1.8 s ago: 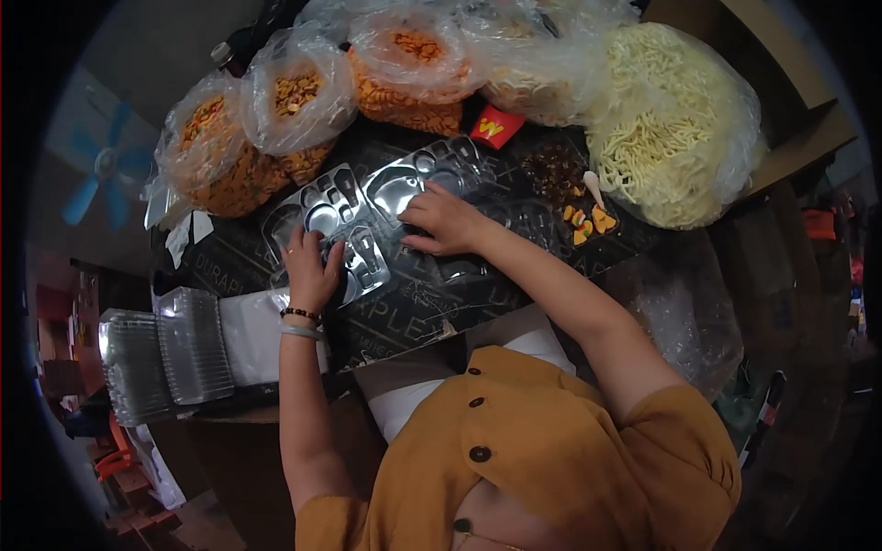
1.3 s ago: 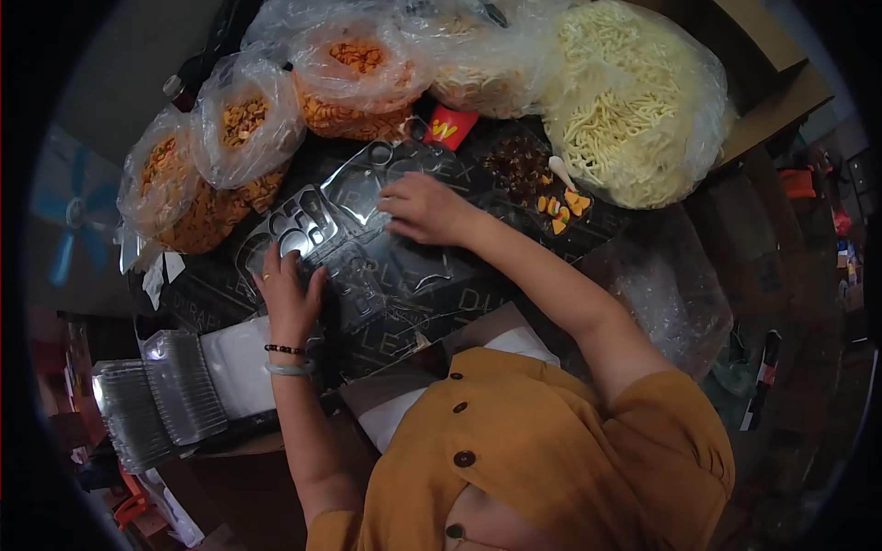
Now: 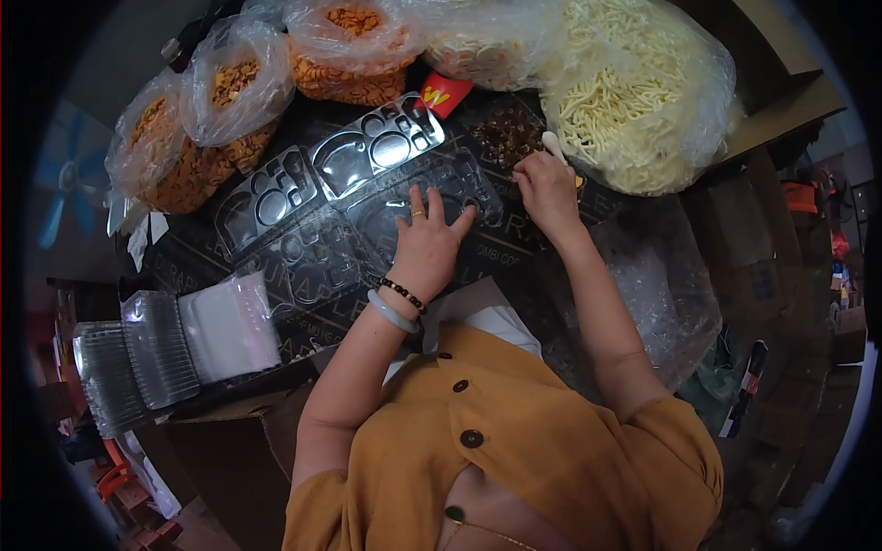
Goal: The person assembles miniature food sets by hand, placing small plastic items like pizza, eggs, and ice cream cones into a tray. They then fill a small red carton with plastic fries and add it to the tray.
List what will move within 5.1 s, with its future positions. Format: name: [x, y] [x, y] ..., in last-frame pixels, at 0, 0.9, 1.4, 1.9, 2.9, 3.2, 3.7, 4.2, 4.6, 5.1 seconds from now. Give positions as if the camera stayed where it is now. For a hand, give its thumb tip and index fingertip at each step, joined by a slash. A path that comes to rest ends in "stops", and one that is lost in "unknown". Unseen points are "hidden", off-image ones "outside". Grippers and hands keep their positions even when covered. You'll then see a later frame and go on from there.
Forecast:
miniature brown cola bottle: [518, 171] [480, 209] [489, 221] stops
miniature brown cola bottle: hidden hidden hidden [518, 151] [417, 154] [420, 153] hidden hidden hidden hidden
left hand: [444, 236]/[469, 207] [445, 239]/[469, 207] [456, 243]/[466, 199] [425, 190]/[407, 172] [421, 187]/[411, 160] [439, 189]/[425, 159] [438, 182]/[417, 152] [439, 187]/[419, 152] [344, 315]/[316, 260] [342, 289]/[319, 269]
right hand: [517, 178]/[518, 174] [491, 220]/[489, 209] [537, 159]/[537, 156] [524, 156]/[530, 149] [423, 160]/[424, 157] [512, 145]/[512, 134] [545, 155]/[547, 149] [553, 157]/[553, 149] [540, 170]/[544, 166] [504, 166]/[510, 158]

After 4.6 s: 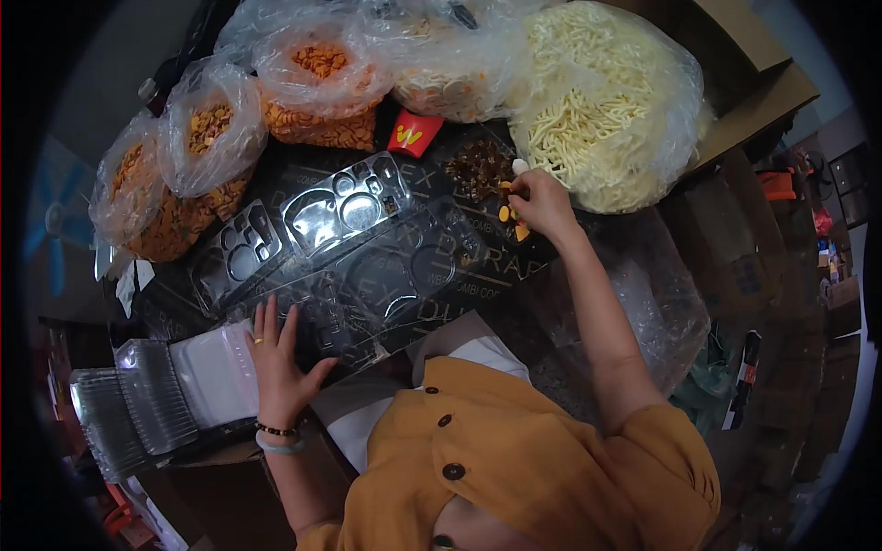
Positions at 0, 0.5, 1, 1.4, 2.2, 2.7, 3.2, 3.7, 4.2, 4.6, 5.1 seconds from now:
clear plastic compartment tray: [292, 317] [303, 311] stops
miniature brown cola bottle: hidden [483, 188] [343, 295] [341, 296] hidden hidden hidden [341, 305] stops
miniature brown cola bottle: hidden hidden hidden hidden hidden [501, 165] [398, 187] [260, 249] [260, 255] [261, 251] hidden
left hand: [332, 360]/[300, 308] [328, 334]/[304, 316] [331, 335]/[309, 317] [336, 331]/[311, 309] [363, 330]/[337, 300] [365, 335]/[342, 305] [361, 332]/[340, 301] [273, 296]/[256, 280] [267, 279]/[257, 277] [264, 277]/[257, 273] [260, 272]/[258, 253]
right hand: [513, 201]/[516, 196] [476, 202]/[481, 193] [342, 295]/[344, 292] [348, 317]/[338, 303] [513, 177]/[517, 170] [508, 166]/[512, 160] [411, 178]/[410, 175] [258, 249]/[260, 243] [259, 252]/[260, 241] [264, 248]/[269, 242] [271, 255]/[269, 252]

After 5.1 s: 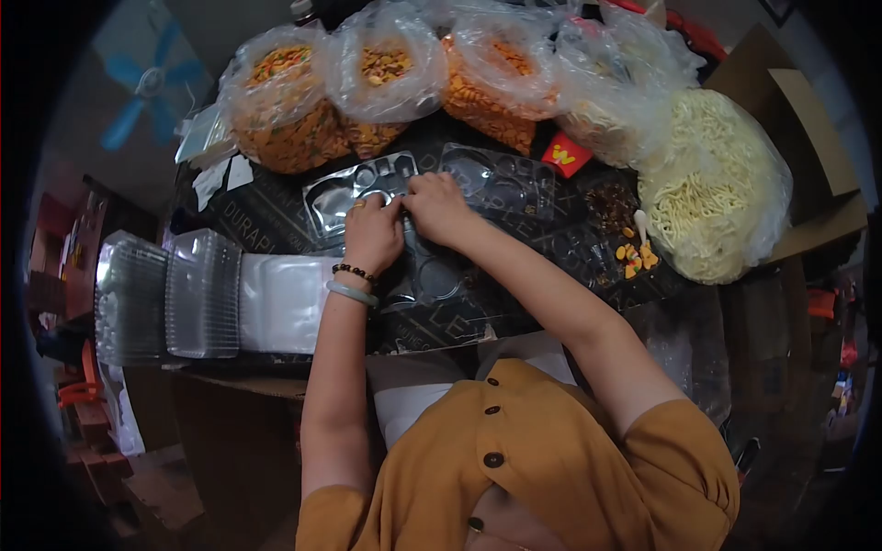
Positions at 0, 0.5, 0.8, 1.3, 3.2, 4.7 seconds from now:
miniature pink ice cream cone: [641, 223] [641, 223] [641, 223] [647, 210] [547, 186] [547, 186]
left hand: [395, 220]/[398, 201] [412, 219]/[404, 202] [447, 213]/[442, 193] [494, 216]/[486, 212] [460, 308]/[430, 282] unknown
right hand: [411, 208]/[408, 205] [468, 214]/[465, 202] [630, 230]/[632, 224] [648, 223]/[649, 211] [645, 73]/[646, 78] [644, 77]/[646, 74]

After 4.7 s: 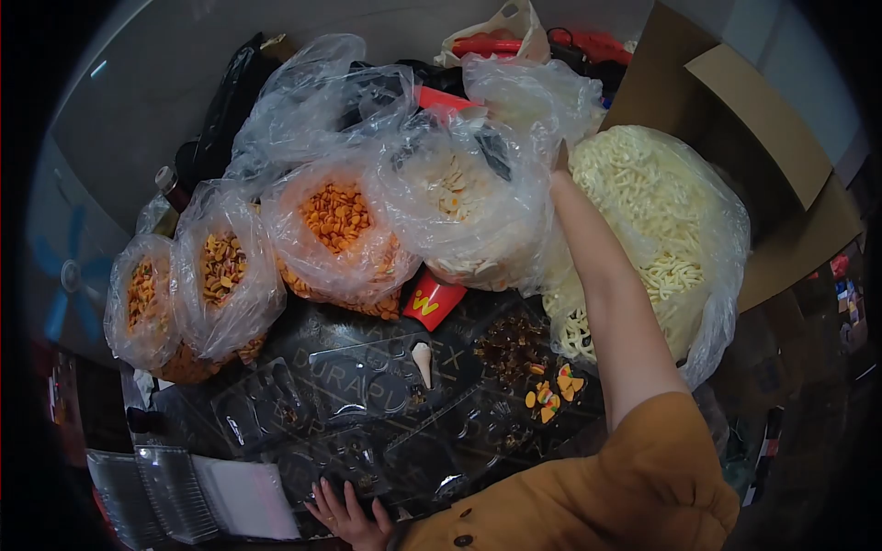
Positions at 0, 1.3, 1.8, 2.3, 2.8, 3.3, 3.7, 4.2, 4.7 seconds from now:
clear plastic compartment tray: [466, 441] [466, 441] [466, 441] [466, 441] [466, 441] [449, 439] [437, 429] [433, 436] [433, 436]
miniature peach ice cream cone: hidden [319, 441] [359, 478] stops
miniature green ice cream cone: hidden [305, 424] [367, 472] [505, 438] [495, 421] [476, 421] stops
right hand: [530, 141]/[531, 135] [296, 425]/[299, 405] [371, 463]/[364, 448] [499, 432]/[499, 400] [493, 417]/[497, 392] [434, 486]/[434, 450] [405, 463]/[412, 433] [547, 380]/[548, 371] [547, 392]/[552, 383]

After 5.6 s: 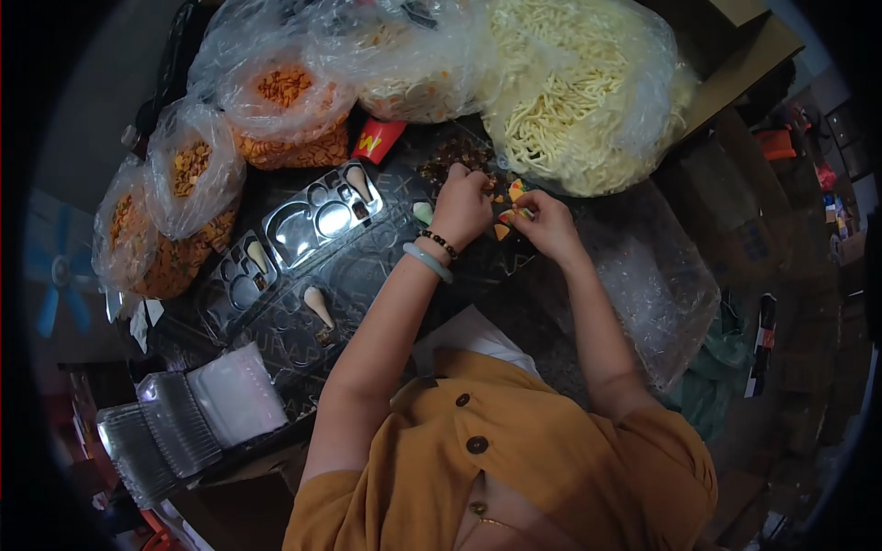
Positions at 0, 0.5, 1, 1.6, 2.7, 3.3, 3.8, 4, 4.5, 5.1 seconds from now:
miniature hot dog: hidden hidden hidden [498, 201] [414, 227] stops
miniature hot dog: hidden hidden hidden [371, 207] [337, 187] [344, 186] [337, 184] [342, 194] stops
miniature hot dog: hidden hidden hidden hidden hidden hidden [427, 247] [427, 246] [318, 274] [240, 268]
miniature hot dog: hidden hidden hidden hidden hidden hidden hidden hidden [239, 279] [238, 306]
left hand: [486, 197]/[484, 190] [490, 187]/[487, 183] [500, 202]/[499, 200] [376, 209]/[375, 199] [334, 184]/[332, 181] [341, 184]/[341, 183] [339, 187]/[334, 186] [334, 186]/[332, 192] [231, 281]/[233, 276] [241, 307]/[237, 299]
right hand: [509, 216]/[519, 211] [517, 208]/[521, 204] [513, 208]/[517, 200] [504, 206]/[504, 196] [413, 229]/[421, 225] [418, 229]/[421, 224] [441, 237]/[437, 225] [434, 243]/[433, 231] [323, 267]/[316, 262] [241, 269]/[244, 266]

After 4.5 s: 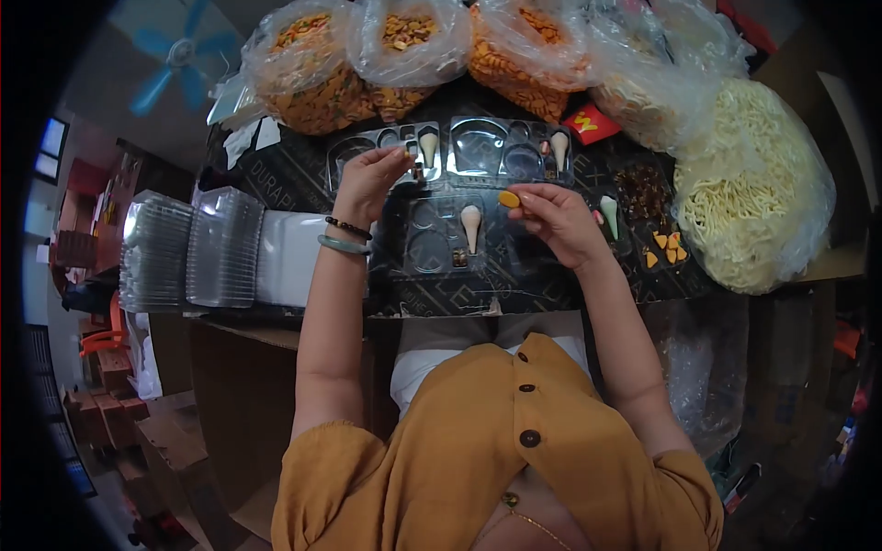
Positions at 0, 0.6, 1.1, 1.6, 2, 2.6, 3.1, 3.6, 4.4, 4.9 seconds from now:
miniature hot dog: [510, 200] [408, 147] stops
miniature hot dog: [408, 156] [383, 179] [386, 179] [452, 228] [454, 228] [458, 227] [458, 227] [458, 227] hidden hidden
left hand: [400, 152]/[402, 149] [388, 182]/[385, 173] [388, 180]/[384, 171] [453, 233]/[448, 229] [451, 235]/[449, 235] [459, 239]/[452, 223] [446, 229]/[410, 197] [453, 189]/[434, 160] [497, 216]/[481, 179] [543, 236]/[541, 198]
right hand: [522, 198]/[512, 189] [409, 149]/[412, 148] [412, 145]/[413, 142] [517, 169]/[507, 164] [668, 225]/[664, 219] [619, 199]/[622, 190] [518, 35]/[525, 32] [518, 32]/[524, 25] [540, 122]/[554, 126] [597, 158]/[591, 164]

